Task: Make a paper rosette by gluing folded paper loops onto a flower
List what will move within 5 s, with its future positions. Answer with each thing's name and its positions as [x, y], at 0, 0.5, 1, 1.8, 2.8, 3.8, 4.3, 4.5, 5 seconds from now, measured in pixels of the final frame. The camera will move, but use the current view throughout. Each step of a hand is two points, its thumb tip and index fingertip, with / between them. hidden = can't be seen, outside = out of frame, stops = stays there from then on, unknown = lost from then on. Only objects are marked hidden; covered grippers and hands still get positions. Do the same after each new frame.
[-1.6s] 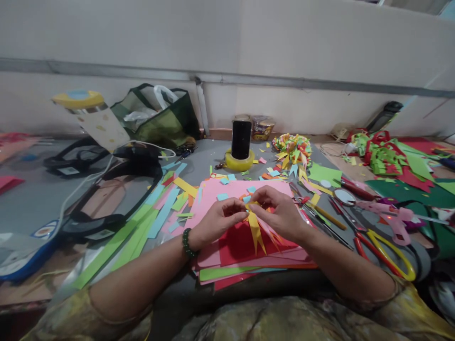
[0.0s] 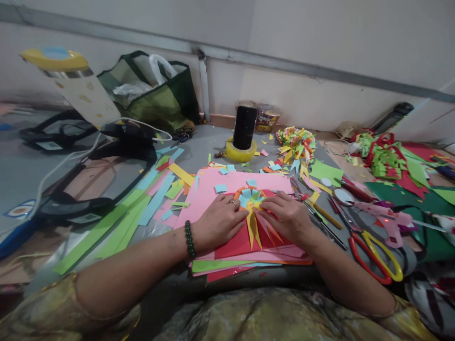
small yellow paper loop: [252, 206] [252, 209] [252, 213] [256, 222] [252, 206] stops
left hand: [246, 221]/[243, 218] [247, 211]/[251, 207] [251, 232]/[249, 240] [258, 220]/[252, 231] [247, 222]/[251, 217] stops
right hand: [258, 209]/[259, 212] [264, 211]/[256, 206] [312, 215]/[305, 211] [261, 232]/[256, 227] [258, 211]/[260, 214] [264, 198]/[264, 206] [270, 209]/[257, 208] [269, 209]/[259, 212] [265, 211]/[255, 213]

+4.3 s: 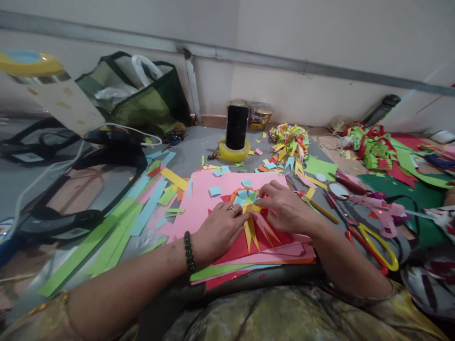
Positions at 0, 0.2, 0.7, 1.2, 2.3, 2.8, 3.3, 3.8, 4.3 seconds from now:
left hand: [244, 224]/[247, 221] [244, 225]/[247, 220] [245, 224]/[246, 220] [245, 224]/[246, 221] [244, 224]/[245, 221] [244, 223]/[246, 221] [244, 223]/[245, 222] [240, 222]/[246, 222] [224, 193]/[236, 191]
right hand: [267, 209]/[254, 209] [266, 209]/[257, 212] [262, 211]/[252, 214] [265, 207]/[252, 209] [267, 202]/[255, 207] [258, 208]/[249, 211] [256, 208]/[249, 210] [257, 199]/[261, 203] [281, 178]/[282, 189]

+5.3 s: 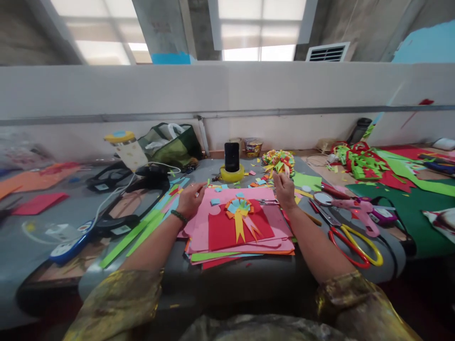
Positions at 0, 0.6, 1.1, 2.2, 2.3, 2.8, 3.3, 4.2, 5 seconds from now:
left hand: [201, 188]/[206, 185] [199, 188]/[203, 185] [199, 188]/[203, 184] [233, 194]/[220, 204] [233, 197]/[221, 205] [234, 196]/[231, 201] [236, 201]/[236, 201] [231, 206]/[236, 198] [204, 182]/[205, 180]
right hand: [273, 172]/[276, 185] [272, 172]/[275, 185] [272, 173]/[274, 172] [254, 185]/[258, 192] [251, 187]/[256, 194] [246, 190]/[251, 197] [244, 206]/[240, 198] [254, 182]/[258, 187] [282, 168]/[283, 175]

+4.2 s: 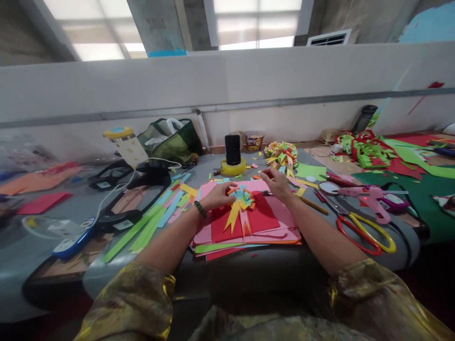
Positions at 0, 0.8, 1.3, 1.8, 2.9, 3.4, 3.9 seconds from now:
small yellow paper scrap: hidden hidden hidden hidden [192, 193] [186, 175] hidden
left hand: [234, 198]/[239, 190] [206, 174]/[207, 173] [198, 170]/[197, 175] [182, 171]/[179, 179] [195, 184]/[188, 183] [189, 179]/[190, 175] [174, 165]/[175, 164]
right hand: [257, 172]/[262, 177] [287, 155]/[287, 164] [278, 163]/[282, 163] [276, 163]/[283, 161] [279, 162]/[282, 161] unknown

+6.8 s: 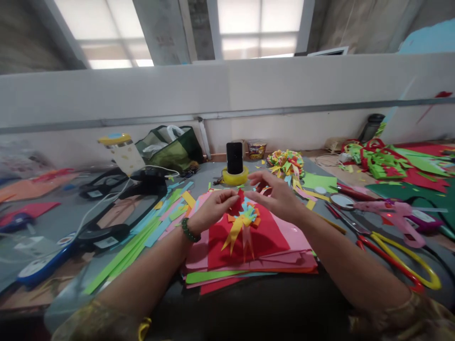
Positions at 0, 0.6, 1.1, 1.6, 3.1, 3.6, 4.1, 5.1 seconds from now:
small red paper strip: [240, 198] [265, 237] [265, 233] [267, 236] [273, 240] [261, 212] [258, 209] [263, 218]
pink hot glue gun: [392, 213] [392, 213] [386, 207] [386, 219] [306, 229] [398, 202] [382, 214] [382, 214]
left hand: [247, 198]/[238, 208] [261, 243]/[265, 254] [257, 238]/[269, 244] [259, 239]/[270, 248] [259, 240]/[264, 252] [262, 218]/[261, 222] [262, 215]/[256, 224] [263, 226]/[264, 237]
right hand: [243, 196]/[243, 186] [325, 227]/[319, 223] [376, 214]/[388, 223] [369, 227]/[398, 255] [312, 243]/[337, 265] [386, 207]/[406, 221] unknown

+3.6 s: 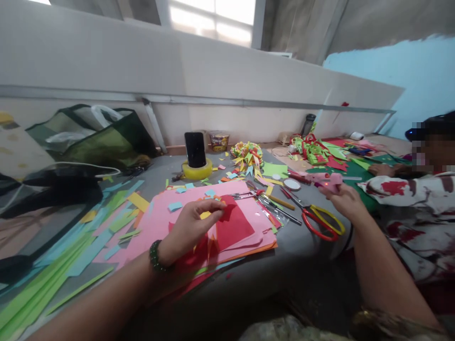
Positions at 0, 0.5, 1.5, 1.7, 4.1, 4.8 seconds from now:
small red paper strip: [227, 205] [223, 202] [228, 210] [228, 215] [189, 223] [192, 223]
pink hot glue gun: [326, 181] [317, 191] [317, 191] [317, 191] [260, 185] [228, 193]
left hand: [228, 210]/[227, 215] [227, 208]/[222, 218] [229, 218]/[231, 228] [228, 220]/[232, 229] [196, 238]/[187, 232] [191, 237]/[188, 231]

